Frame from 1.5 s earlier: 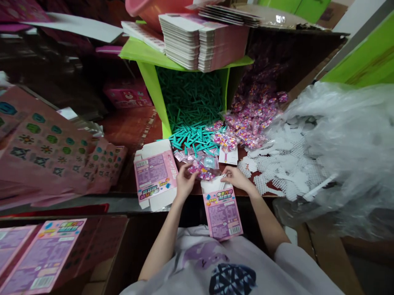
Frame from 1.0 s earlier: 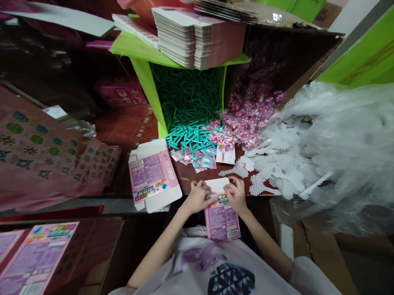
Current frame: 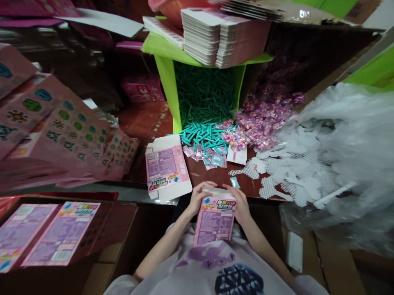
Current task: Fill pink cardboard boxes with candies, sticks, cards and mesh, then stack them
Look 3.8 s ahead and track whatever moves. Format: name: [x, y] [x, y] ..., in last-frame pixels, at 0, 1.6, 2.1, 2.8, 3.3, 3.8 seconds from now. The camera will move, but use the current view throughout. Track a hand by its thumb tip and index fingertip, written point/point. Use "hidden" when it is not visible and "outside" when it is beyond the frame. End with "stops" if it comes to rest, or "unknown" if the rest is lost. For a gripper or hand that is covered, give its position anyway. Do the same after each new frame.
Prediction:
pink cardboard box: [167, 168] [167, 168] [173, 170] [179, 171] [198, 170] [190, 176]
right hand: [231, 188]/[226, 186] [198, 170]/[201, 167] [191, 169]/[192, 169] [201, 176]/[202, 173] [207, 174]/[210, 170] [196, 186]/[200, 178]

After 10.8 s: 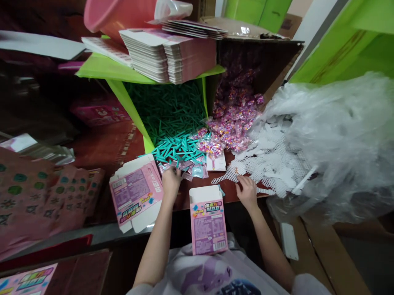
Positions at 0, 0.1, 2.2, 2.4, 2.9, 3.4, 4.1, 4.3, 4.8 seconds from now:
pink cardboard box: [208, 221] [208, 221] [208, 221] [208, 221] [208, 223] [208, 226] [207, 230] stops
clear bag of colorful candies: hidden hidden [179, 178] [171, 179] [201, 192] [202, 198] [198, 205] [196, 205] [193, 204]
white plastic mesh piece: [229, 175] [226, 176] [212, 185] [208, 187] hidden hidden hidden hidden hidden
white and pink card: hidden hidden [215, 161] [215, 161] [215, 161] [216, 161] [209, 198] [210, 210] [207, 205]
teal stick: [178, 166] [193, 175] hidden hidden hidden hidden hidden hidden hidden
left hand: [180, 169]/[180, 170] [188, 177]/[190, 180] [174, 176]/[164, 172] [165, 177]/[154, 176] [203, 193]/[202, 186] [197, 188]/[196, 187] [195, 194]/[195, 193] [196, 197]/[197, 192] [192, 196]/[190, 192]
right hand: [237, 184]/[236, 177] [228, 182]/[227, 173] [217, 174]/[213, 177] [213, 180]/[213, 177] [217, 173]/[216, 168] [220, 169]/[217, 170] [218, 186]/[221, 186] [214, 196]/[215, 198] [211, 198]/[212, 201]

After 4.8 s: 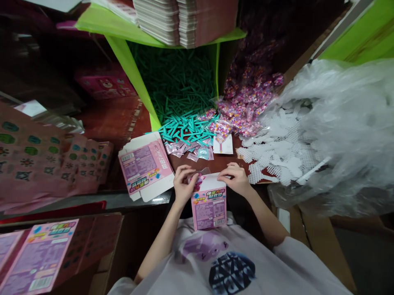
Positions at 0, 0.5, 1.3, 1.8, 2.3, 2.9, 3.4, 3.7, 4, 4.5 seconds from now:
pink cardboard box: [209, 206] [209, 207] [201, 203] [205, 194] [204, 210] [204, 211] [204, 211] [204, 217] [203, 220] [197, 217]
clear bag of colorful candies: [198, 182] [201, 186] [203, 205] [203, 195] hidden hidden hidden hidden hidden hidden
left hand: [198, 174]/[196, 171] [195, 180]/[193, 175] [191, 211]/[196, 209] [183, 197]/[183, 185] [185, 183]/[193, 187] [188, 187]/[188, 173] [194, 187]/[194, 183] [196, 192]/[196, 193] [194, 197]/[195, 195] [190, 213]/[187, 204]
right hand: [216, 178]/[217, 180] [214, 196]/[219, 176] [211, 207]/[213, 196] [212, 200]/[217, 186] [221, 175]/[209, 182] [214, 185]/[211, 185] [211, 183]/[211, 181] [213, 193]/[213, 192] [211, 195]/[212, 195] [204, 202]/[202, 199]

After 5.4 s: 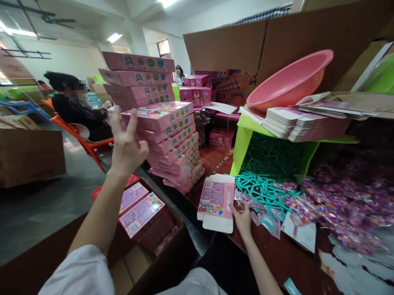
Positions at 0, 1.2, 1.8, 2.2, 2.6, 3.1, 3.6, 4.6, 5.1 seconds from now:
pink cardboard box: [217, 202] [239, 220] [255, 266] [256, 286] [257, 294] [254, 280] [274, 257] [261, 285] [262, 286]
white and pink card: [299, 232] [299, 232] [299, 232] [299, 232] [299, 232] [299, 232] [299, 232] [306, 229] [278, 252]
small light blue packet: [292, 287] hidden hidden hidden hidden [296, 285] [312, 267] stops
left hand: [144, 140]/[136, 116] [225, 206]/[229, 203] [245, 226]/[250, 229] [253, 231]/[253, 239] [259, 242]/[256, 246] [255, 258]/[249, 244] [255, 278]/outside [252, 257]/[251, 246] [253, 204]/[255, 195]
right hand: [232, 206]/[238, 202] [250, 228]/[247, 226] [273, 240]/[273, 238] [276, 242]/[278, 250] [277, 253]/[278, 266] [294, 289]/[292, 275] [300, 266]/[291, 252] [318, 239]/[321, 244] [292, 255]/[287, 254]

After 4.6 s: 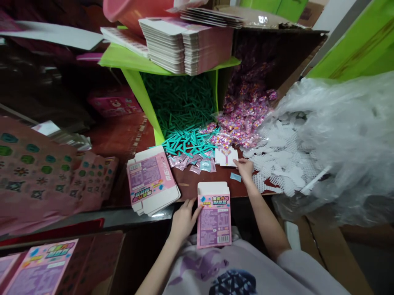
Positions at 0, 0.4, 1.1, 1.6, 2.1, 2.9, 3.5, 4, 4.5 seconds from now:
clear bag of colorful candies: hidden hidden hidden hidden hidden [227, 146] [193, 180] hidden hidden
white plastic mesh piece: hidden hidden [249, 163] [250, 161] [250, 162] [251, 162] [221, 177] [218, 191] [216, 191]
white and pink card: [228, 157] [216, 187] hidden hidden hidden hidden hidden hidden hidden
teal stick: hidden hidden hidden [211, 181] [211, 190] [211, 192] [211, 193] hidden hidden
left hand: [200, 207]/[198, 198] [187, 164]/[186, 156] [187, 152]/[190, 150] [207, 186]/[212, 181] [209, 189]/[209, 190] [215, 180]/[202, 164] [195, 183]/[191, 179] [210, 191]/[211, 192] [211, 199]/[208, 193]
right hand: [235, 159]/[237, 160] [223, 182]/[221, 183] [254, 166]/[255, 156] [249, 164]/[249, 157] [253, 155]/[251, 154] [245, 153]/[244, 152] [232, 169]/[232, 170] [225, 180]/[225, 181] [223, 184]/[224, 185]

